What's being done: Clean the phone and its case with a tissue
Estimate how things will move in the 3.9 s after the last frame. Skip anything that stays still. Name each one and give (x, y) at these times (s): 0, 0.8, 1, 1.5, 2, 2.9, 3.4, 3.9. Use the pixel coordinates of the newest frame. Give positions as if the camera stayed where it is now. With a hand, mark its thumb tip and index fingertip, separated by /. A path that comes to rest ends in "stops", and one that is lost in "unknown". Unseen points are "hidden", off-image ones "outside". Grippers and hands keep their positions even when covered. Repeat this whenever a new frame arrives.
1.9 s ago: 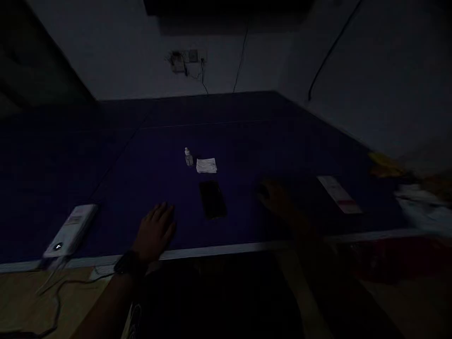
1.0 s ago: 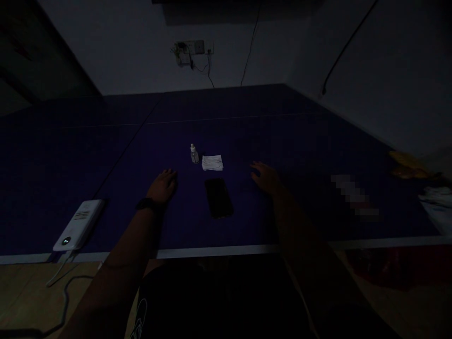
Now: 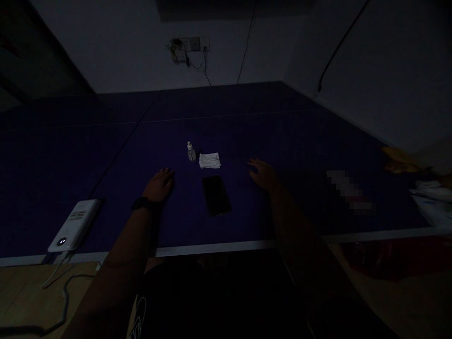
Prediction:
blue smartphone: (216, 195) (216, 195) (216, 195) (216, 195) (216, 195) (214, 193) (213, 185) (206, 179)
patterned phone case: (216, 195) (216, 195) (216, 195) (216, 195) (216, 195) (214, 193) (213, 185) (206, 179)
right hand: (249, 171)/(245, 164) (250, 171)/(245, 164) (250, 171)/(245, 165) (250, 171)/(246, 165) (234, 177)/(232, 170) (206, 211)/(220, 193) (208, 204)/(219, 179) (213, 180)/(212, 172)

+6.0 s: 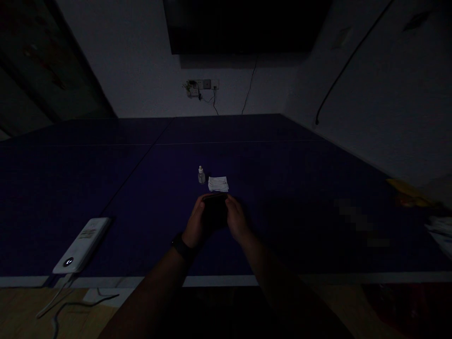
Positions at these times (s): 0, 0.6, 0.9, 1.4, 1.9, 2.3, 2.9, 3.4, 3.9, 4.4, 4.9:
blue smartphone: (215, 211) (223, 217) (223, 221) (226, 223) (225, 224) (224, 225) (229, 224) (226, 234) (227, 234) (229, 235) (219, 226)
patterned phone case: (215, 211) hidden hidden hidden hidden hidden (229, 224) (226, 234) (227, 234) (229, 235) (219, 226)
left hand: (204, 200)/(214, 196) (221, 218)/(223, 222) (223, 221)/(219, 229) (226, 224)/(221, 233) (226, 222)/(222, 233) (228, 225)/(223, 234) (230, 224)/(224, 231) (229, 216)/(223, 226) (231, 213)/(226, 223) (231, 211)/(224, 221) (215, 216)/(221, 209)
right hand: (224, 199)/(216, 197) (226, 216)/(223, 224) (230, 220)/(224, 230) (231, 223)/(226, 233) (232, 222)/(223, 230) (234, 224)/(228, 233) (236, 224)/(232, 219) (210, 242)/(231, 215) (216, 238)/(230, 216) (214, 239)/(231, 217) (214, 239)/(220, 207)

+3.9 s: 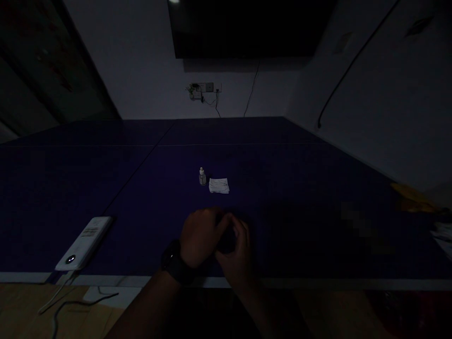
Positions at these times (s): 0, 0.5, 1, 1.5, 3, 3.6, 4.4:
blue smartphone: (227, 236) (228, 238) (218, 228) (219, 231) (221, 222) (218, 225) (208, 238)
patterned phone case: (227, 236) (228, 238) (218, 228) (219, 231) (220, 222) (217, 225) (205, 238)
left hand: (231, 215)/(226, 225) (230, 213)/(223, 223) (215, 218)/(221, 211) (216, 221)/(215, 219) (212, 223)/(214, 221) (208, 226)/(212, 224) (206, 226)/(210, 226)
right hand: (215, 240)/(230, 218) (213, 241)/(231, 219) (213, 241)/(220, 209) (216, 239)/(218, 213) (223, 219)/(220, 218) (215, 224)/(209, 221) (202, 262)/(207, 224)

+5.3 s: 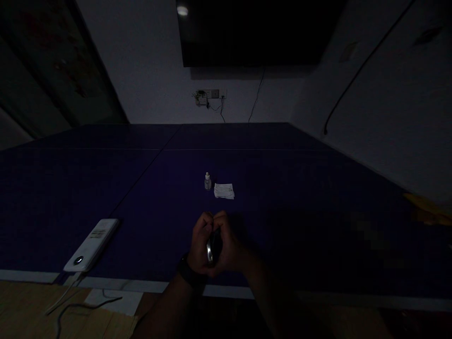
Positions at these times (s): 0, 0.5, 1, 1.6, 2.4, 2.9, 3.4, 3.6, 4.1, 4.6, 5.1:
blue smartphone: (212, 248) (210, 249) (212, 250) (230, 234) (238, 224) (238, 227) (233, 223) (234, 222) (234, 222) (243, 223) (241, 229)
patterned phone case: (210, 248) (206, 251) (208, 252) (203, 233) (202, 227) (205, 220) (205, 222) (204, 222) (204, 222) (204, 221) (206, 218)
left hand: (210, 224)/(210, 234) (209, 222)/(209, 234) (211, 223)/(210, 234) (195, 201)/(198, 215) (201, 203)/(203, 204) (208, 211)/(204, 206) (210, 223)/(199, 214) (212, 227)/(195, 213) (210, 226)/(199, 217) (210, 222)/(200, 214) (210, 220)/(202, 213)
right hand: (198, 278)/(213, 232) (215, 236)/(209, 236) (216, 229)/(215, 237) (238, 207)/(235, 216) (227, 196)/(230, 194) (229, 208)/(232, 204) (227, 228)/(235, 214) (228, 229)/(237, 215) (229, 232)/(238, 215) (239, 214)/(243, 215) (244, 219)/(246, 222)

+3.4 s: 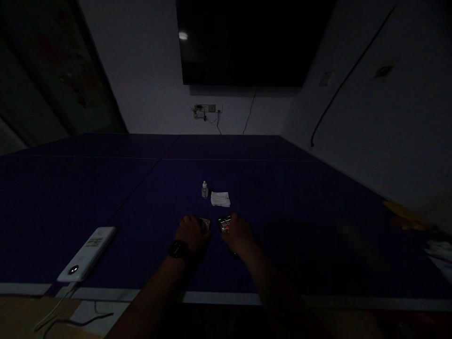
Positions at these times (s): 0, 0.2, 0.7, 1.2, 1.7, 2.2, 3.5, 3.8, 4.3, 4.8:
blue smartphone: (230, 230) (230, 228) (230, 229) (238, 230) (237, 236) stops
white dropper cap: (205, 185) (205, 185) (205, 185) (205, 185) (205, 185) (205, 185) (205, 183) (205, 184) (205, 184) (202, 174)
left hand: (207, 230)/(196, 221) (209, 234)/(192, 221) (207, 233)/(196, 224) (206, 230)/(197, 222) (207, 228)/(199, 221) (217, 228)/(201, 216) (206, 184)/(205, 180) (206, 185)/(205, 181) (206, 185)/(205, 182) (203, 174)/(201, 172)
right hand: (223, 236)/(231, 222) (225, 237)/(233, 222) (226, 239)/(234, 222) (235, 222)/(239, 222) (239, 227)/(242, 230) (237, 209)/(238, 206) (224, 195)/(227, 191) (222, 193)/(223, 191) (227, 191)/(226, 190) (229, 191)/(228, 189)

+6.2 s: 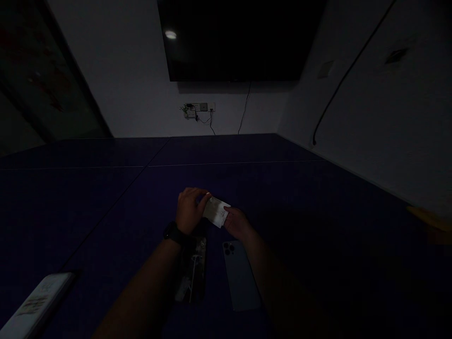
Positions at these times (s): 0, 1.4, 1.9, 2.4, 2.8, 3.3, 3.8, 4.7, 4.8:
patterned phone case: (192, 270) (192, 270) (192, 270) (192, 270) (197, 259) (184, 265) (176, 281) (180, 283) (179, 282)
white folded tissue: (217, 212) (215, 211) (215, 212) (216, 211) (216, 210) (230, 206) (221, 218) (200, 245) (199, 245)
white dropper cap: (209, 196) (188, 187) (196, 197) (196, 201) stops
left hand: (211, 196)/(210, 197) (186, 184)/(187, 185) (197, 196)/(195, 191) (196, 205)/(191, 198) (211, 261)/(196, 237) (187, 229)/(204, 227) (193, 247)/(192, 229) (188, 323)/(188, 236) (189, 324)/(187, 235)
right hand: (223, 208)/(219, 203) (222, 209)/(218, 204) (222, 209)/(218, 204) (221, 205)/(217, 203) (223, 202)/(218, 201) (234, 200)/(231, 198) unknown

